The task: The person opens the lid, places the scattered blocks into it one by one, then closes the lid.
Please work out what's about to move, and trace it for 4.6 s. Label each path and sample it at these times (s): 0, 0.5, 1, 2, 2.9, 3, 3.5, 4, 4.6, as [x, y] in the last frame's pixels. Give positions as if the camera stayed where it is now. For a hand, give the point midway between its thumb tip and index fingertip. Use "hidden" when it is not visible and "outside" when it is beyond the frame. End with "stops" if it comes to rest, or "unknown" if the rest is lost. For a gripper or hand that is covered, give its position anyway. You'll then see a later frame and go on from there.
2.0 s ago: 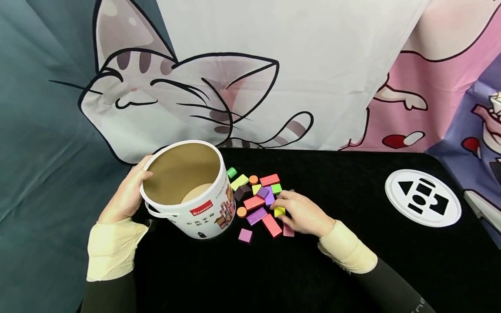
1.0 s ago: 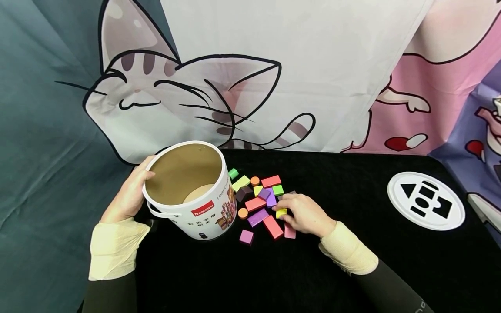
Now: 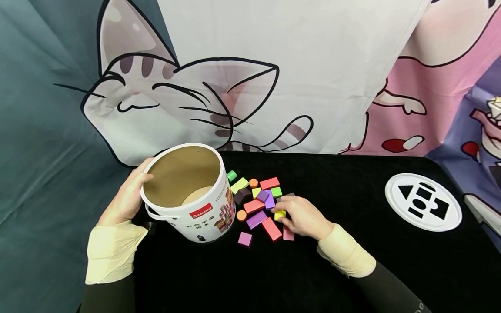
small yellow block: [279, 215] [280, 215] [272, 194] [191, 165] hidden hidden hidden hidden hidden
right hand: [275, 218] [276, 219] [267, 198] [186, 170] [167, 180] [172, 179] [208, 173] [258, 180] [280, 201]

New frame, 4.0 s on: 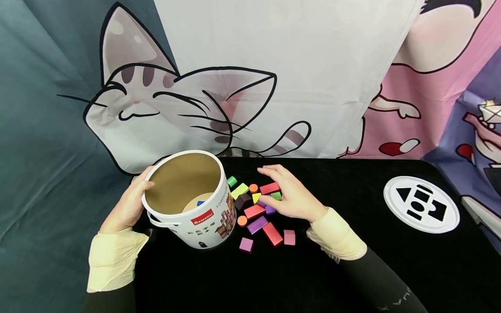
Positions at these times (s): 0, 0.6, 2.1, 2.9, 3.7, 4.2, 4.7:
dark brown rectangular block: hidden [284, 204] [284, 202] [258, 177] [209, 168] hidden hidden
right hand: [258, 184] [281, 205] [285, 205] [256, 180] [208, 171] [193, 171] [196, 174]

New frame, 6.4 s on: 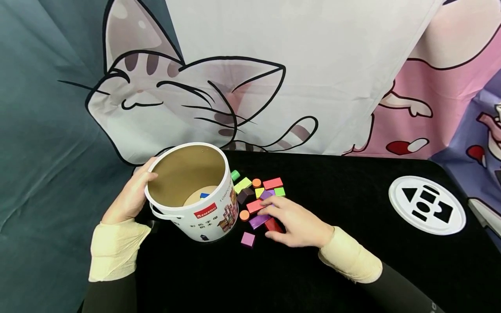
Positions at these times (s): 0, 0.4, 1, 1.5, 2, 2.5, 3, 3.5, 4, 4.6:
red rectangular block: [274, 227] [276, 232] [278, 234] [273, 229] [248, 207] [227, 194] [206, 183] [199, 176] [198, 177] hidden
right hand: [263, 225] [269, 237] [273, 239] [268, 232] [242, 210] [215, 196] [195, 184] [190, 175] [188, 177] [184, 170]

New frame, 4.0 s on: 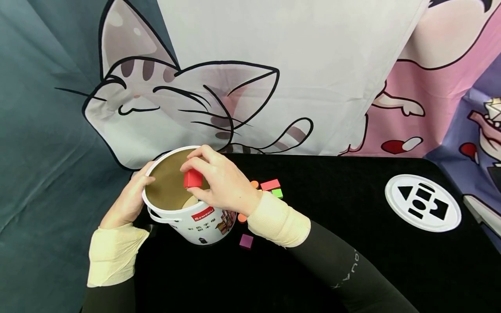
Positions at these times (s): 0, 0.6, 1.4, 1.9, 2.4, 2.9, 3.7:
right hand: [185, 179] [180, 173] [190, 170] [232, 178] [263, 209] [280, 233] [290, 238]

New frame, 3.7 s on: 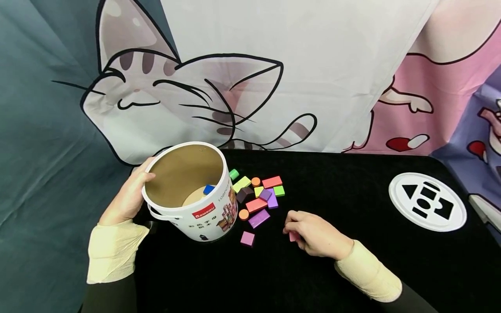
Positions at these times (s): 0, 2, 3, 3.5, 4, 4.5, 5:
salmon pink cube: [294, 236] hidden [192, 184] [191, 182] hidden hidden hidden
right hand: [292, 237] [242, 184] [190, 184] [187, 182] [181, 185] [223, 179] [253, 188]

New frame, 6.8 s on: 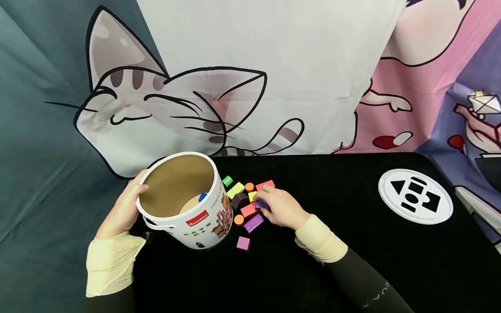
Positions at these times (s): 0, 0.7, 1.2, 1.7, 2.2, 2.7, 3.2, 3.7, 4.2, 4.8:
purple cube: [261, 203] [228, 162] [192, 166] [175, 172] [172, 171] hidden hidden hidden hidden hidden
right hand: [258, 206] [225, 163] [189, 169] [171, 174] [167, 173] [162, 186] [195, 181] [243, 189] [270, 199] [274, 205]

